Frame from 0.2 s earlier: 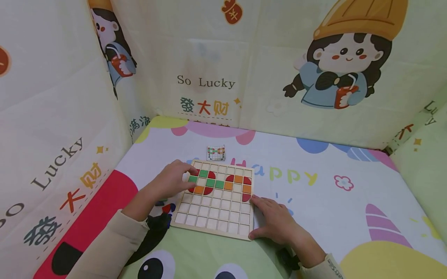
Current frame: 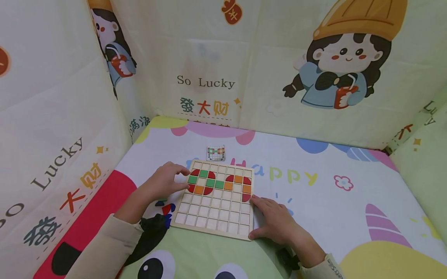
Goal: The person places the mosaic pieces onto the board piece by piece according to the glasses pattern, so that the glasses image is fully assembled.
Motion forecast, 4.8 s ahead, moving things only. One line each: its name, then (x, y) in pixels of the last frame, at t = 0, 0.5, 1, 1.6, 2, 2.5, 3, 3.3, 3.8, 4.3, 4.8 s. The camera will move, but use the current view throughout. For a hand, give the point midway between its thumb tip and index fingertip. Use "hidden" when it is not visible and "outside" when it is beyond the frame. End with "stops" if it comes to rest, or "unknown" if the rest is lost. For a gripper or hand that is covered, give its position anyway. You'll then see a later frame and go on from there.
green square piece: (163, 196) (163, 196) (163, 196) (162, 197) (163, 196) (163, 194) (163, 194) (165, 194) (166, 194) (181, 191) (204, 191)
left hand: (187, 183) (171, 187) (165, 196) (163, 202) (163, 200) (165, 199) (164, 198) (167, 199) (167, 199) (180, 195) (205, 195)

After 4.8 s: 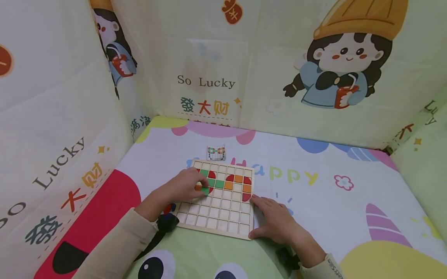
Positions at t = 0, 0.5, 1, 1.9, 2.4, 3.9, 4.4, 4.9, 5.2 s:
green square piece: (205, 191) (222, 192) (232, 194) (237, 196) stops
left hand: (205, 195) (224, 195) (234, 196) (239, 197) (236, 195) (174, 189) (164, 206) stops

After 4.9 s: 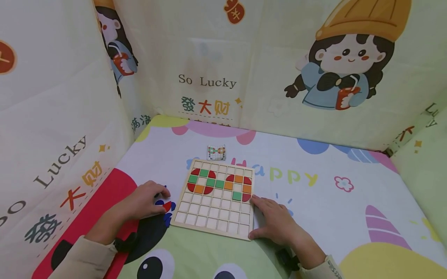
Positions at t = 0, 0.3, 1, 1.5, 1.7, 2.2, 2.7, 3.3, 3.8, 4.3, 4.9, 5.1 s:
red quarter-circle piece: (167, 206) (169, 201) (175, 191) (177, 189) (177, 189) (179, 188) (176, 186) (210, 190) (225, 193) stops
left hand: (165, 209) (167, 207) (172, 196) (174, 192) (176, 192) (179, 192) (179, 189) (213, 195) (228, 197) (228, 195) (224, 191) (217, 188)

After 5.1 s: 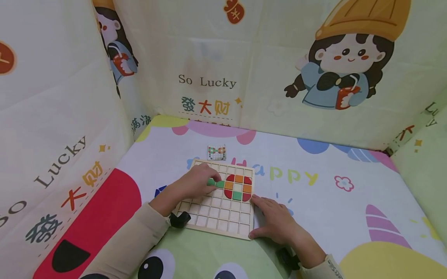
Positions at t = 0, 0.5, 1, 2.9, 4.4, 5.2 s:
blue semicircle piece: (162, 188) hidden hidden (166, 186) (189, 194) (190, 196)
left hand: (217, 188) (199, 187) (177, 185) (167, 190) (191, 198) (179, 199)

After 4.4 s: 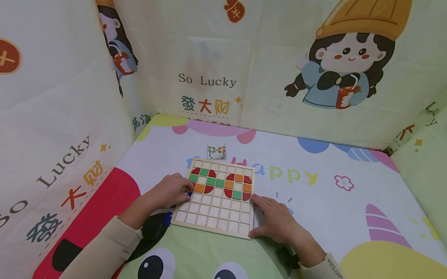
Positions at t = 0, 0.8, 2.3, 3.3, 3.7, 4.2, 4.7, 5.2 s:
blue semicircle piece: (173, 204) (173, 204) (173, 192) (174, 190) (179, 195) (183, 202) (186, 205) (186, 205)
left hand: (191, 198) (179, 198) (174, 195) (175, 194) (179, 201) (182, 207) stops

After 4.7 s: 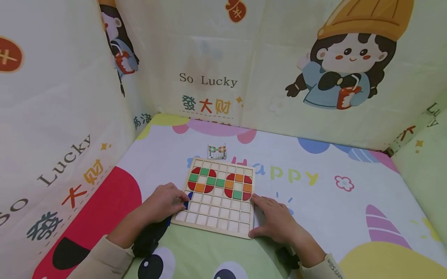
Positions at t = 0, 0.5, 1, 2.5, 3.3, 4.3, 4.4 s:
blue semicircle piece: hidden hidden hidden (158, 189) (162, 193) (171, 192) (174, 195)
left hand: (185, 208) (185, 208) (185, 208) (157, 193) (159, 193) (170, 198) (173, 201)

